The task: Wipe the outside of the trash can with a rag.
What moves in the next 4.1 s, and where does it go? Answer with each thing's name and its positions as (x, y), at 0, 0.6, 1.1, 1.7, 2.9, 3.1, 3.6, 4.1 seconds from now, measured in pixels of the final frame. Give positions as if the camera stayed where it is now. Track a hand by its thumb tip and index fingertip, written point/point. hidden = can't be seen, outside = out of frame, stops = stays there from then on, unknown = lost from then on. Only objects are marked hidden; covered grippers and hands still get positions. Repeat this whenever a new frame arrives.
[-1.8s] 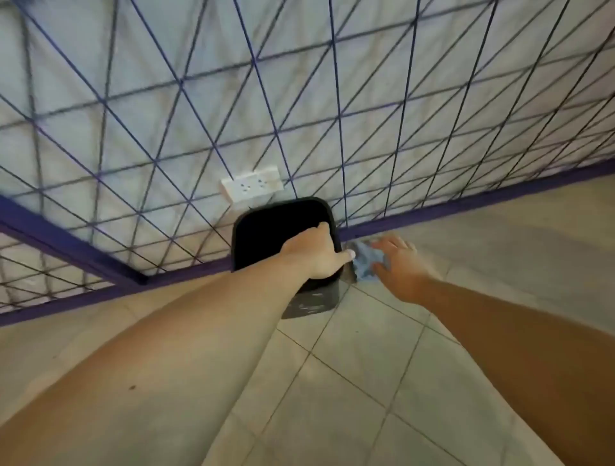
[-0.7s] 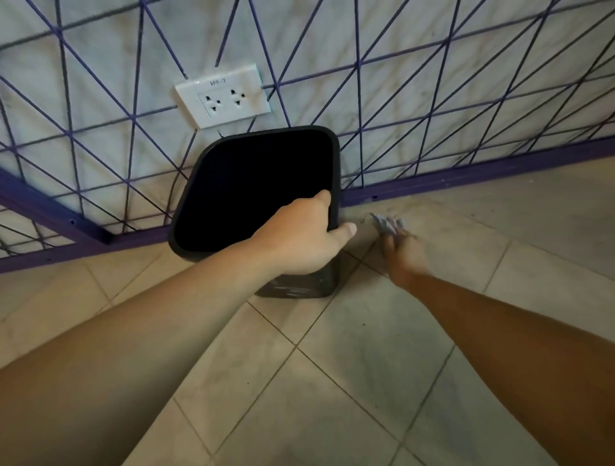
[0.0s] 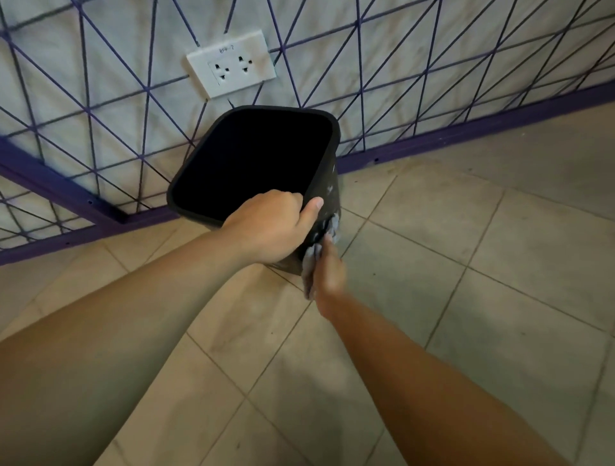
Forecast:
blue-gray rag: (317, 254) (326, 240) (328, 234) (331, 229) (334, 222) stops
left hand: (321, 195)/(293, 228) (321, 188)/(297, 225) (319, 183)/(301, 222) (319, 183)/(302, 221) (318, 181)/(313, 214) (320, 183)/(310, 219) (320, 182)/(304, 221) (318, 180)/(303, 221)
right hand: (327, 233)/(315, 250) (322, 227)/(317, 231) (312, 217)/(308, 223) (323, 217)/(323, 222) (313, 206)/(318, 218) (317, 208)/(319, 217) (326, 212)/(328, 223) (323, 206)/(323, 223)

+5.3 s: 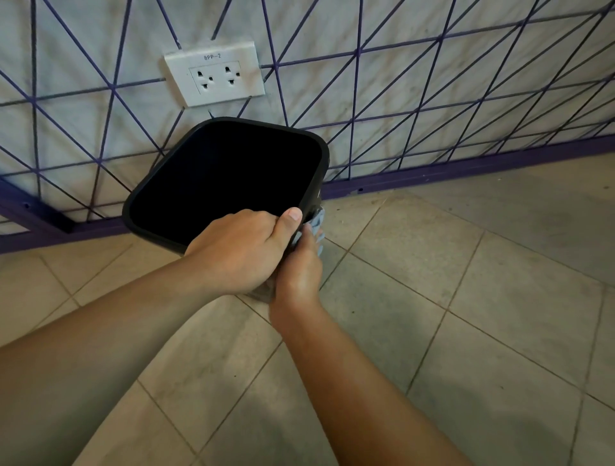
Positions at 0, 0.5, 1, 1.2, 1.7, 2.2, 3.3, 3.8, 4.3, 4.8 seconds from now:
blue-gray rag: (315, 229) (314, 214) (313, 217) (313, 216) (318, 220) (316, 223) (319, 231) (319, 222) (317, 213) (317, 227)

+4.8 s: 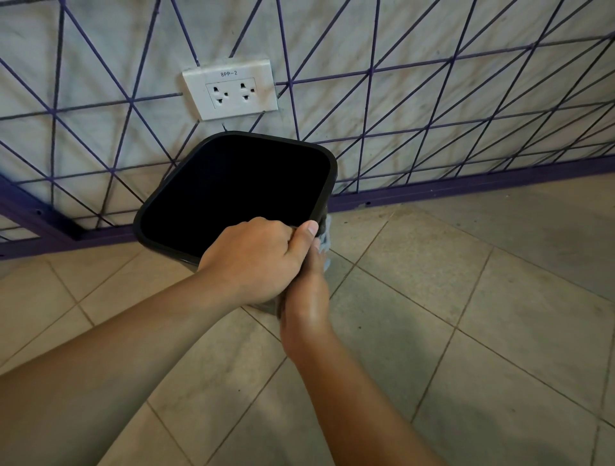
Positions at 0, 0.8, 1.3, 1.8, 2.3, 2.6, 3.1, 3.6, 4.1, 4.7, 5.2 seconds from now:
blue-gray rag: (326, 241) (337, 196) (334, 202) (328, 201) (328, 203) (327, 209) (325, 215) (327, 207) (321, 220) (326, 207) (327, 205)
left hand: (314, 216)/(293, 266) (316, 218)/(297, 260) (314, 215)/(298, 256) (308, 211)/(292, 255) (308, 209)/(291, 253) (308, 211)/(290, 255) (308, 210)/(290, 257) (308, 209)/(292, 251) (308, 211)/(291, 258) stops
right hand: (308, 229)/(301, 234) (331, 183)/(317, 182) (319, 209)/(304, 204) (315, 197)/(303, 193) (317, 198)/(308, 197) (321, 208)/(313, 195) (305, 223)/(313, 196) (317, 203)/(316, 192) (294, 230)/(304, 201) (308, 222)/(313, 190) (309, 214)/(306, 194)

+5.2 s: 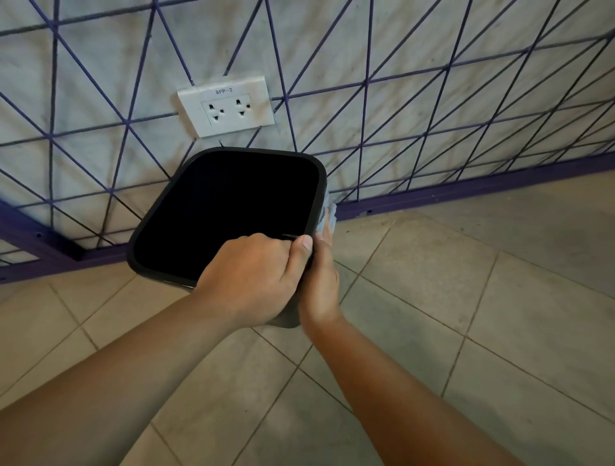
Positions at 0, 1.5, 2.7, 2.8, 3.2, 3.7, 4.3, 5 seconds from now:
blue-gray rag: (329, 217) (322, 245) (321, 251) (324, 239) (321, 251) (324, 235) (324, 251) (321, 235)
right hand: (310, 229)/(307, 206) (312, 250)/(304, 244) (313, 245)/(306, 246) (313, 241)/(305, 239) (309, 254)/(306, 247) (317, 244)/(308, 236) (317, 244)/(306, 242) (310, 236)/(307, 229)

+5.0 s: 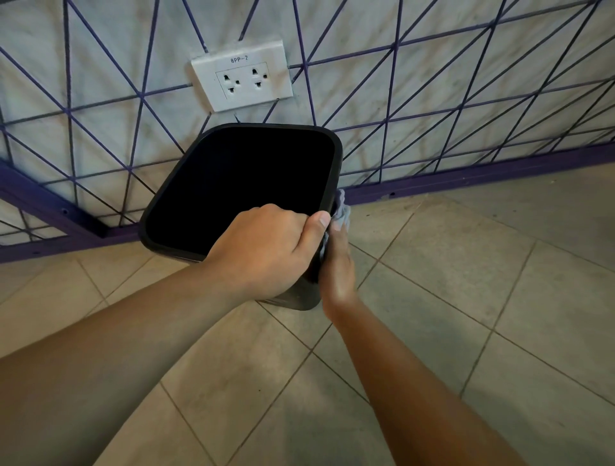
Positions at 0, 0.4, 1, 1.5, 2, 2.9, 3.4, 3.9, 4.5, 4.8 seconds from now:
blue-gray rag: (339, 217) (335, 239) (338, 224) (338, 224) (336, 234) (339, 223) (339, 217) (339, 228) (339, 231) (341, 277)
right hand: (327, 218)/(325, 212) (319, 240)/(320, 230) (319, 224)/(314, 218) (339, 209)/(319, 217) (318, 243)/(318, 231) (322, 223)/(320, 216) (331, 217)/(316, 221) (331, 235)/(321, 230) (333, 239)/(324, 230) (341, 282)/(320, 280)

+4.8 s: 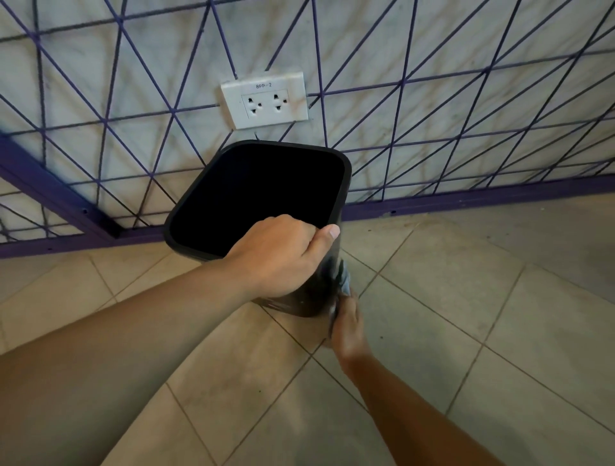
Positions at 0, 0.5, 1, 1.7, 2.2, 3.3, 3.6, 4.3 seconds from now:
black trash can: (267, 217) (281, 250) (255, 255) (253, 250) stops
blue-gray rag: (342, 286) (384, 321) (365, 347) (326, 296) (328, 293) (327, 299) (327, 299) (324, 305)
left hand: (339, 224)/(305, 263) (295, 303)/(311, 277) (321, 300)/(306, 252) (331, 282)/(295, 311) (331, 277)/(298, 314) (326, 267)/(289, 314) (326, 268)/(287, 313) (325, 266)/(294, 314)
right hand: (342, 291)/(322, 289) (394, 310)/(380, 329) (366, 315)/(349, 315) (324, 275)/(312, 287) (331, 277)/(323, 285) (321, 283)/(317, 286) (325, 278)/(320, 291) (311, 291)/(300, 298)

